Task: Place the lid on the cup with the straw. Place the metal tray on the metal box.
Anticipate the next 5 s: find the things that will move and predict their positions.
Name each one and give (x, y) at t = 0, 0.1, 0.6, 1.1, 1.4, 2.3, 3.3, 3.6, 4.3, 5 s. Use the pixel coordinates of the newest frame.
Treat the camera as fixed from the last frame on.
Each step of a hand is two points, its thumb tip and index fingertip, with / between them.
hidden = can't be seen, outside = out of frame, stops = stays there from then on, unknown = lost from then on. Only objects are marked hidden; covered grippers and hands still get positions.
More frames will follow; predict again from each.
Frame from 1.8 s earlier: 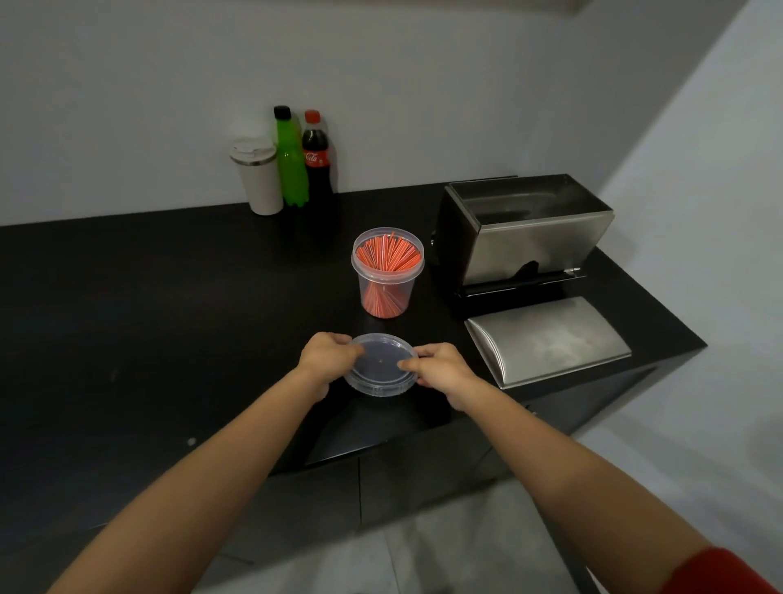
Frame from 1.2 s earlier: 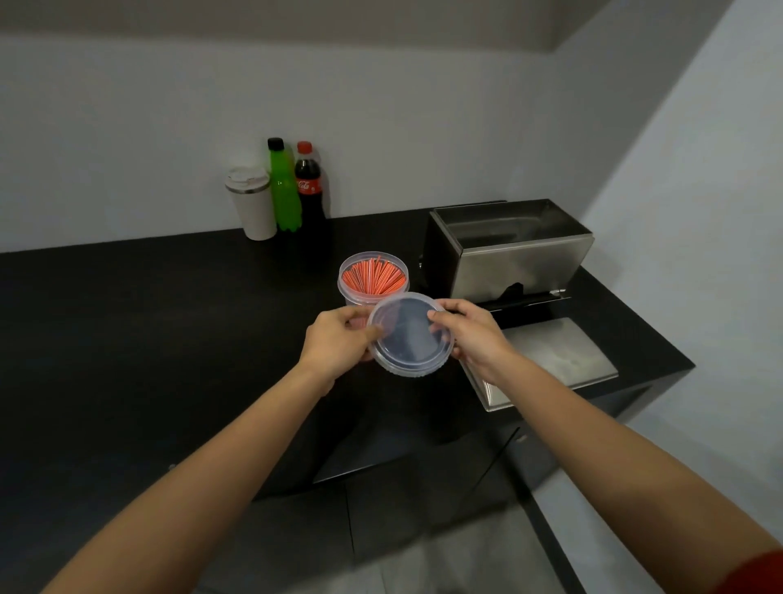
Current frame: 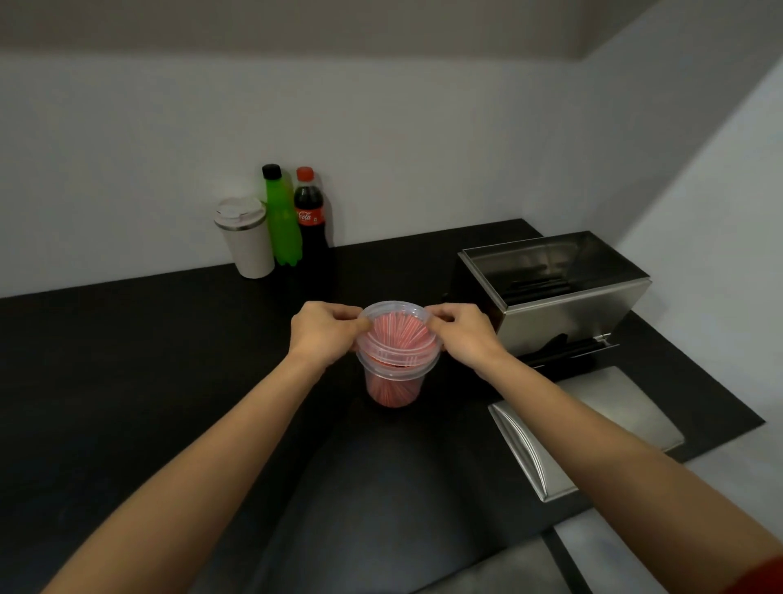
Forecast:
left hand: (368, 319)/(362, 308) (368, 322)/(361, 308) (367, 327)/(359, 309) (366, 324)/(361, 315) (364, 322)/(364, 314) (421, 329)/(400, 292) (550, 423)/(519, 378) (547, 429)/(512, 383) (549, 432)/(498, 400) (548, 436)/(502, 406)
right hand: (423, 314)/(420, 305) (424, 314)/(420, 304) (423, 313)/(419, 295) (425, 311)/(419, 297) (425, 310)/(418, 306) (457, 332)/(466, 326) (606, 383)/(618, 372) (616, 379)/(632, 374) (654, 378)/(653, 395) (643, 387)/(642, 397)

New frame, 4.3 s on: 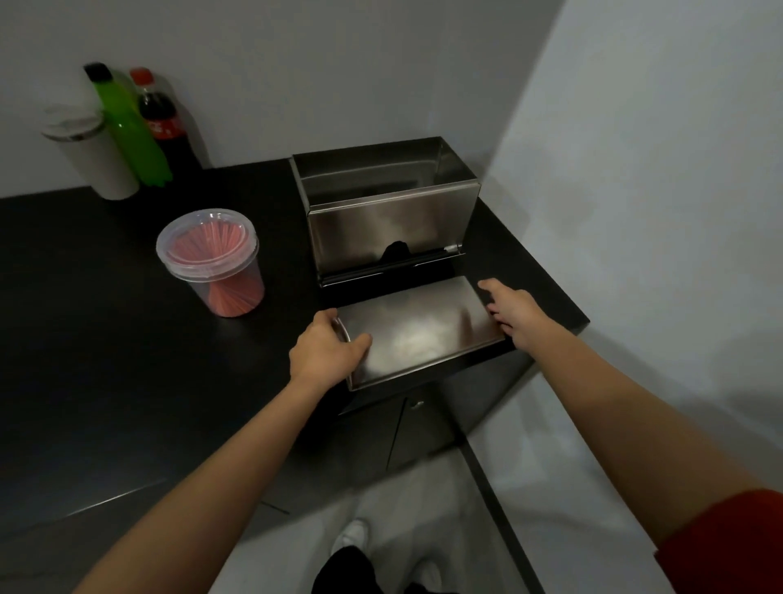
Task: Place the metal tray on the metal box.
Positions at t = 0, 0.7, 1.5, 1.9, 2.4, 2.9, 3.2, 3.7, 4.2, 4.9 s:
curved metal tray lid: (420, 329) (423, 329) (425, 283) (414, 220) (385, 162) (386, 171) (387, 171) (385, 174) (382, 175) (369, 172)
left hand: (366, 332)/(333, 308) (364, 335)/(334, 312) (349, 276)/(325, 270) (335, 211)/(306, 203) (314, 136)/(293, 152) (327, 152)/(305, 183) (328, 151)/(302, 182) (329, 155)/(303, 188) (330, 161)/(300, 199) (318, 162)/(273, 146)
right hand: (477, 281)/(483, 300) (463, 289)/(474, 302) (486, 259)/(488, 249) (483, 186)/(492, 171) (449, 128)/(457, 127) (444, 137)/(450, 136) (440, 139)/(447, 140) (440, 140)/(446, 142) (441, 141)/(446, 140) (415, 141)/(426, 124)

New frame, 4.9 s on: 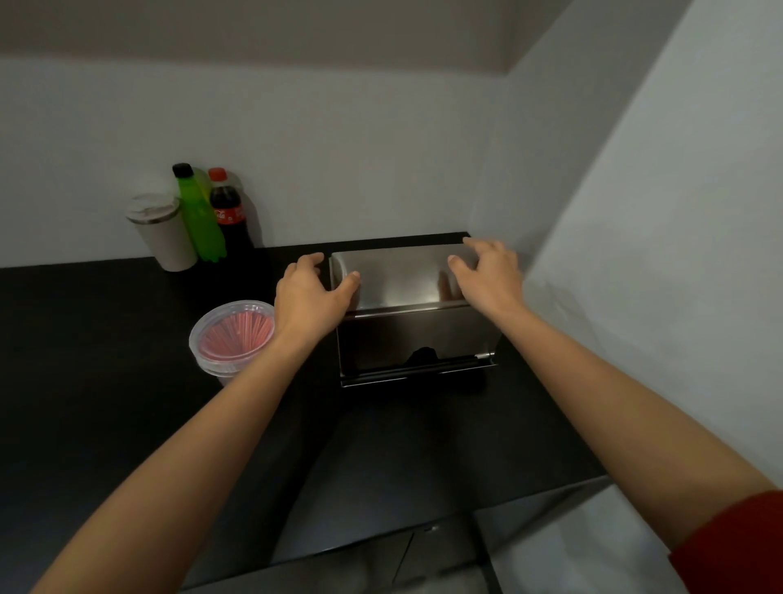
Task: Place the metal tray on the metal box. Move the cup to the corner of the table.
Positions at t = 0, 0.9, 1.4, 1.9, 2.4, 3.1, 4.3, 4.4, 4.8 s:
clear round plastic lid: (234, 332) (234, 332) (238, 332) (241, 310) (263, 266) (270, 224) (284, 213) stops
clear plastic cup of red straws: (234, 352) (234, 352) (241, 360) (244, 336) (264, 291) (273, 246) (286, 234) stops
left hand: (354, 270)/(315, 250) (246, 357)/(189, 288) (238, 392)/(211, 318) (246, 357)/(219, 297) (266, 302)/(238, 263) (276, 256)/(254, 237) (284, 251)/(266, 233) stops
right hand: (452, 254)/(465, 237) (248, 305)/(269, 272) (244, 340)/(258, 329) (244, 313)/(246, 309) (267, 272)/(295, 275) (273, 228)/(296, 237) (286, 216)/(307, 225) stops

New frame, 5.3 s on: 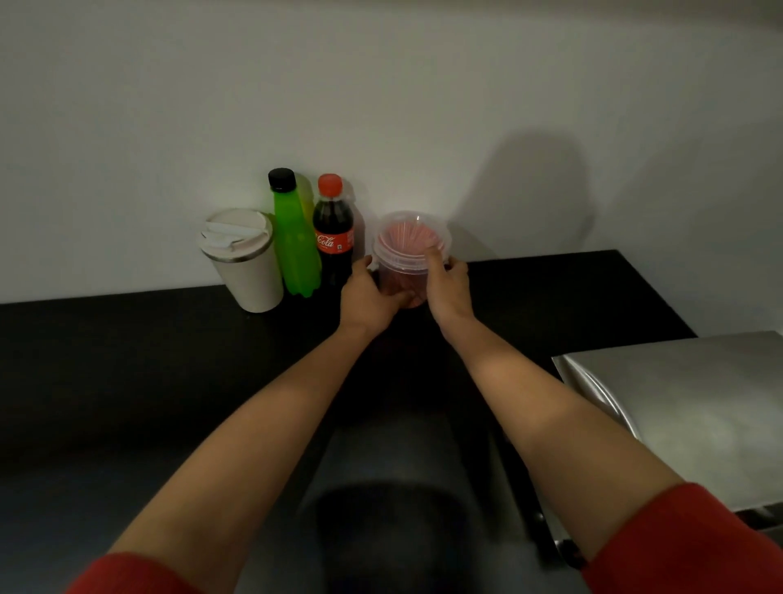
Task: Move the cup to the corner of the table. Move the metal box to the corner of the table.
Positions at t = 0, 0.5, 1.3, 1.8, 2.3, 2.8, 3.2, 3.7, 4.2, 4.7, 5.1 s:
curved metal tray lid: (694, 414) (694, 414) (694, 414) (694, 414) (679, 381) (669, 376) (658, 361) (605, 300) (571, 253) (556, 232) (550, 221)
stainless steel dispenser box: (575, 490) (575, 490) (575, 490) (575, 490) (707, 484) (692, 474) (677, 453) (616, 373) (578, 316) (561, 289) (553, 276)
left hand: (414, 295)/(367, 257) (431, 305)/(391, 260) (692, 474)/(596, 359) (736, 585)/(598, 438) outside/(564, 463) (646, 573)/(562, 460) (631, 549)/(550, 442) (574, 448)/(509, 359) (536, 377)/(479, 305) (524, 344)/(469, 284) (516, 329)/(465, 270)
right hand: (428, 244)/(445, 257) (442, 251)/(482, 243) (739, 374)/(763, 322) outside (745, 560)/outside (730, 538)/(761, 455) (711, 510)/(739, 443) (647, 425)/(675, 372) (606, 365)/(637, 317) (588, 334)/(622, 287) (580, 319)/(614, 270)

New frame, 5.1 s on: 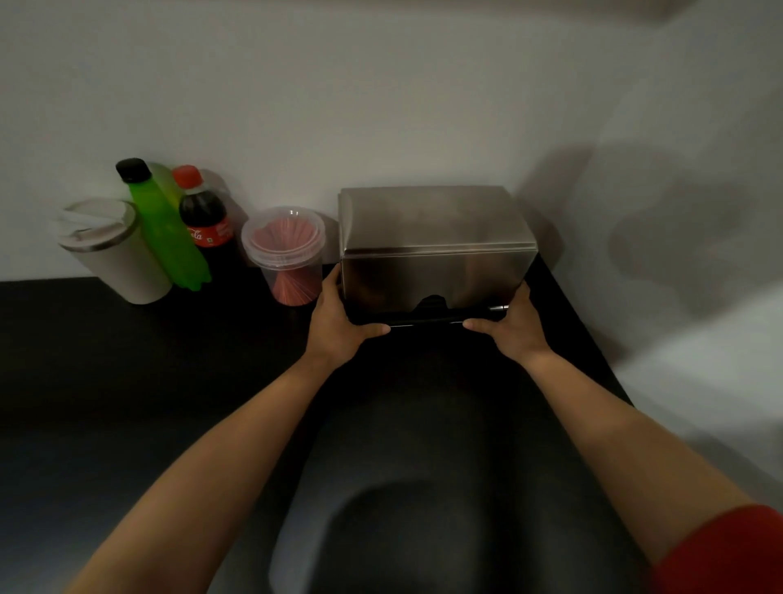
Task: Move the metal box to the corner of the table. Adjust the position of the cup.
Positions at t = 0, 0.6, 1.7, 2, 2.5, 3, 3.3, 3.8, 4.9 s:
left hand: (387, 329)/(342, 267) (383, 333)/(344, 270) (379, 331)/(349, 268) (379, 331)/(352, 272) (378, 332)/(345, 275) (369, 324)/(328, 284) (334, 319)/(294, 291) (272, 278)/(242, 265) (263, 237)/(268, 247)
right hand: (463, 322)/(508, 272) (465, 313)/(497, 275) (468, 307)/(491, 273) (469, 325)/(501, 274) (470, 324)/(500, 285) (462, 326)/(501, 295) (413, 332)/(438, 305) (301, 308)/(327, 293) (264, 256)/(312, 233)

